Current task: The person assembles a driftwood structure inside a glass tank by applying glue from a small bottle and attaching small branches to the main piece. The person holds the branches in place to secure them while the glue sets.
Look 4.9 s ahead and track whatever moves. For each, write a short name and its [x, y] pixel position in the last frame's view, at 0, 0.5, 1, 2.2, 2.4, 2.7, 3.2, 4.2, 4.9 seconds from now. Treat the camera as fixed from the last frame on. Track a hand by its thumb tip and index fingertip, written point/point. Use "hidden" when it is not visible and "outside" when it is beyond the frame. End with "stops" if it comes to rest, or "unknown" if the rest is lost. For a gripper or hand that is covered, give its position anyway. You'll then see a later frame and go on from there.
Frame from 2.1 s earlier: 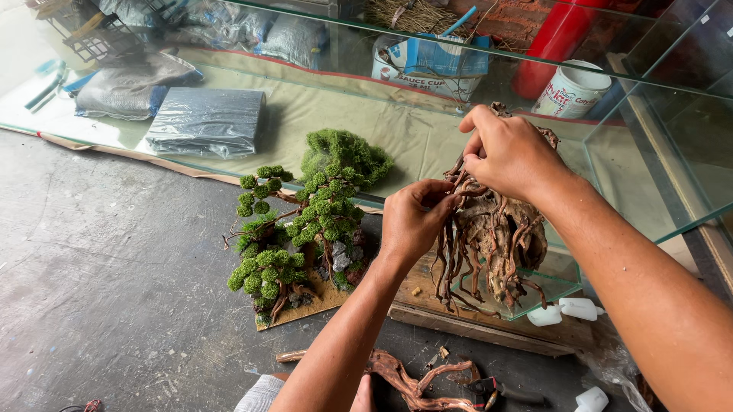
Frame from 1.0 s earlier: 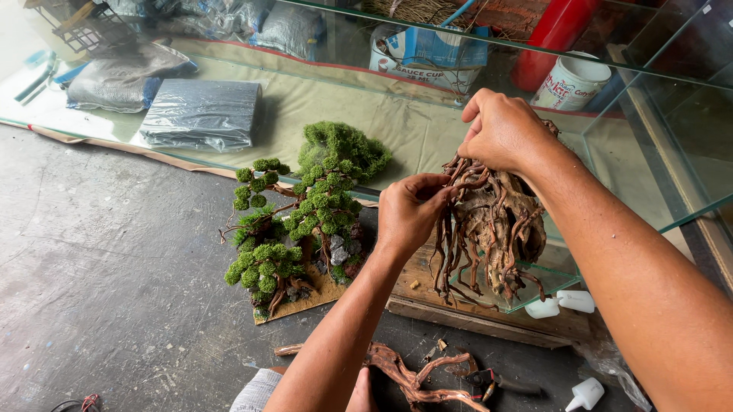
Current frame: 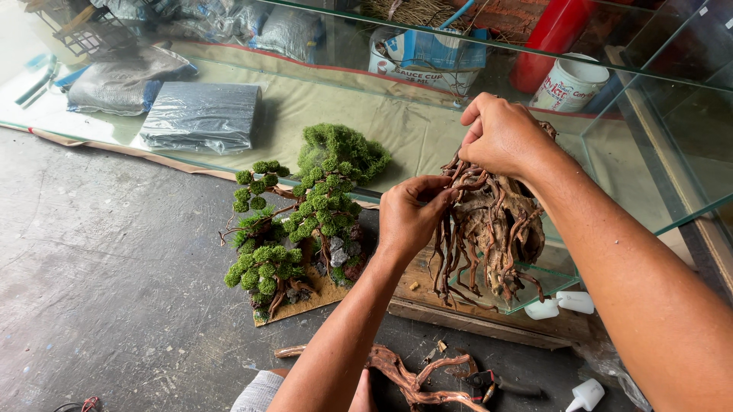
small white glue bottle: [541, 309] [541, 309] [541, 309] [541, 309] [541, 309] [544, 307] [638, 272] [501, 147] [491, 143]
right hand: [467, 151]/[465, 129] [467, 155]/[464, 130] [466, 155]/[464, 131] [674, 224]/[688, 210] [564, 304]/[590, 283] [535, 313]/[551, 294] [619, 276]/[643, 271] [523, 144]/[516, 142] [511, 134]/[504, 136]

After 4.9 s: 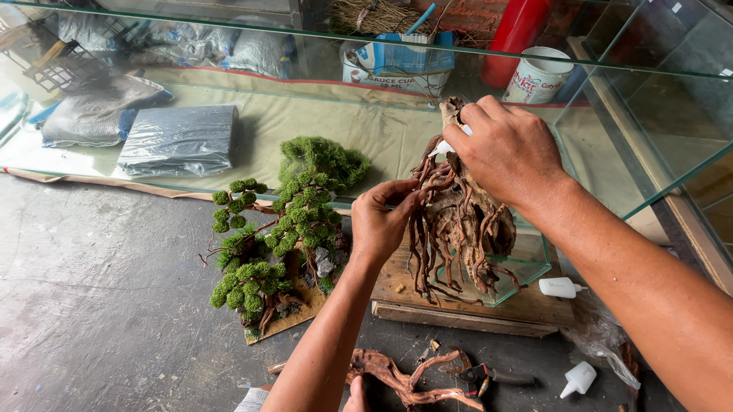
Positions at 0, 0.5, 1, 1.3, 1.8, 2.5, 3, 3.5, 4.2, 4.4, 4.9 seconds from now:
small white glue bottle: [449, 144] [447, 141] [444, 138] [449, 134] [586, 186] [635, 277] [643, 305] stops
left hand: [422, 193]/[415, 184] [423, 194]/[415, 184] [423, 194]/[416, 184] [422, 194]/[415, 184] [423, 193]/[418, 187] [397, 217]/[397, 213] [432, 266]/[424, 267] [429, 261]/[425, 272] stops
right hand: [468, 134]/[462, 136] [460, 133]/[458, 133] [451, 131]/[450, 132] [462, 122]/[459, 128] [577, 195]/[584, 173] [622, 285]/[637, 264] [628, 308]/[644, 293] [625, 311]/[642, 295] stops

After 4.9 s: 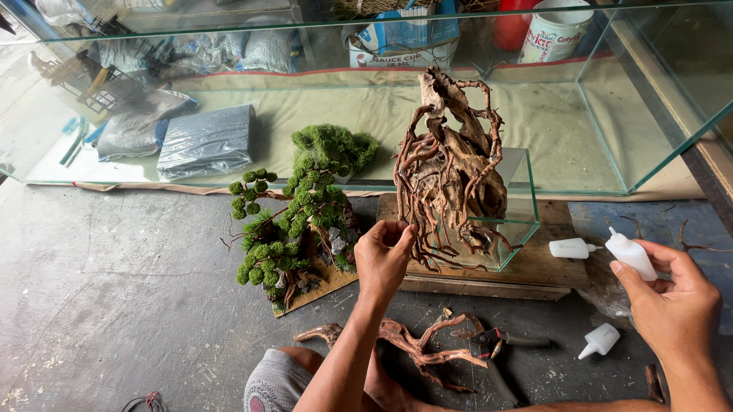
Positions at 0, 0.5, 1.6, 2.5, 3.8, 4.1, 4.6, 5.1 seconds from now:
thin wavy twig: [416, 238] [419, 257] [438, 257] [430, 253] [403, 248] [399, 247] [384, 232] [393, 224]
left hand: [413, 226]/[411, 238] [410, 254]/[408, 259] [434, 253]/[434, 255] [425, 247]/[426, 251] [399, 252]/[399, 252] [399, 255]/[397, 255] [383, 250]/[383, 245] [393, 225]/[392, 223]

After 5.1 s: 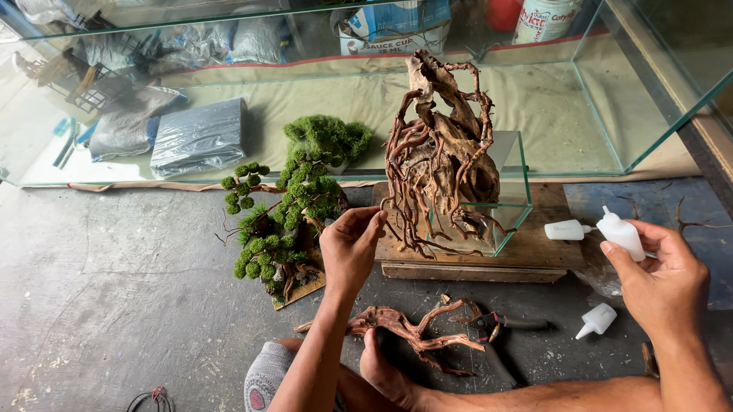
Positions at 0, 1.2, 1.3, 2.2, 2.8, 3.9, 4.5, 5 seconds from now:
thin wavy twig: [385, 213] [365, 137] [363, 119] [389, 107] [389, 96] [395, 99] stops
left hand: [385, 214]/[384, 212] [359, 157]/[359, 152] [356, 136]/[354, 133] [384, 119]/[383, 119] [383, 108]/[381, 108] [390, 111]/[389, 111] [388, 113]/[388, 111] [388, 117]/[388, 111]

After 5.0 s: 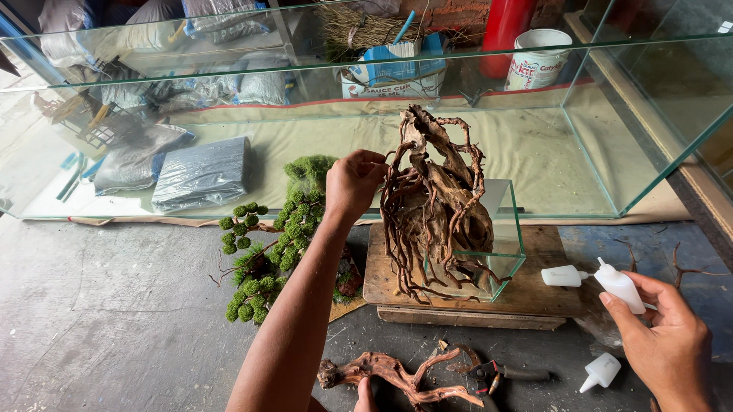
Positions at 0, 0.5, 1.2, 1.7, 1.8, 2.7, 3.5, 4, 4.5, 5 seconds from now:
small white glue bottle: [619, 286] [622, 287] [626, 289] [571, 276] [559, 266] [534, 286] [528, 287] stops
thin wavy twig: [391, 153] [365, 135] [420, 253] [337, 301] [338, 305] [343, 311] [341, 309] stops
gnarled driftwood structure: [436, 205] [436, 205] [436, 205] [436, 205] [436, 205] [436, 205] [436, 205] [435, 201] [417, 205] [420, 217]
small glass tank: [482, 245] [482, 245] [482, 245] [482, 245] [482, 245] [482, 245] [478, 247] [478, 247] [443, 250] [438, 243]
left hand: [384, 168]/[384, 162] [360, 154]/[358, 149] [419, 252]/[418, 253] [336, 312]/[336, 311] [335, 320]/[337, 319] [339, 325]/[338, 327] [334, 325]/[337, 327] stops
right hand: [609, 296]/[626, 275] [611, 297]/[628, 277] [616, 300]/[633, 279] [557, 288]/[576, 271] [546, 276]/[563, 264] [521, 293]/[541, 281] [508, 234]/[523, 213] [508, 237]/[508, 207] [490, 226]/[483, 194] [485, 212]/[478, 181]

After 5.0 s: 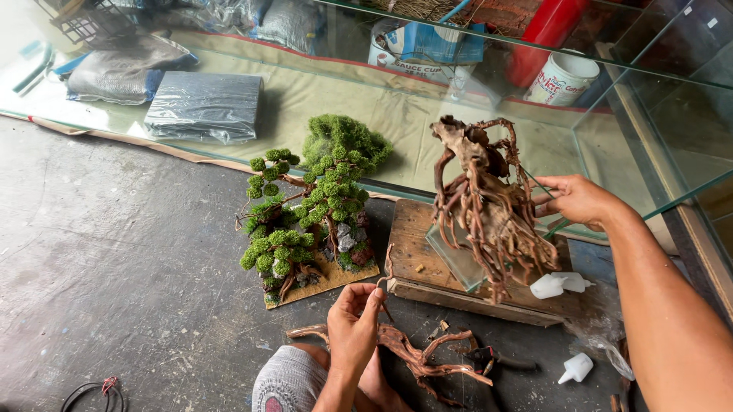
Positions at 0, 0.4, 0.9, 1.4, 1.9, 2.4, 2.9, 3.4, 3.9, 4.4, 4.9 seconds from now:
thin wavy twig: [385, 278] [386, 277] [382, 259] [442, 199] [454, 197] [450, 194] [452, 192] [454, 191] [448, 186] [444, 177] [447, 178]
left hand: [379, 290]/[380, 292] [380, 291]/[380, 293] [382, 276]/[382, 276] [441, 218]/[438, 213] [453, 212]/[448, 211] [450, 210]/[448, 211] [451, 210]/[449, 204] [453, 209]/[450, 207] [446, 204]/[445, 202] [446, 197]/[444, 196] [446, 198]/[446, 198]
right hand: [543, 209]/[536, 178] [546, 203]/[535, 176] [654, 276]/[654, 258] [655, 321]/[650, 311] [651, 319]/[644, 314] [649, 319]/[644, 312] [647, 319]/[641, 315] [645, 319]/[639, 314] stops

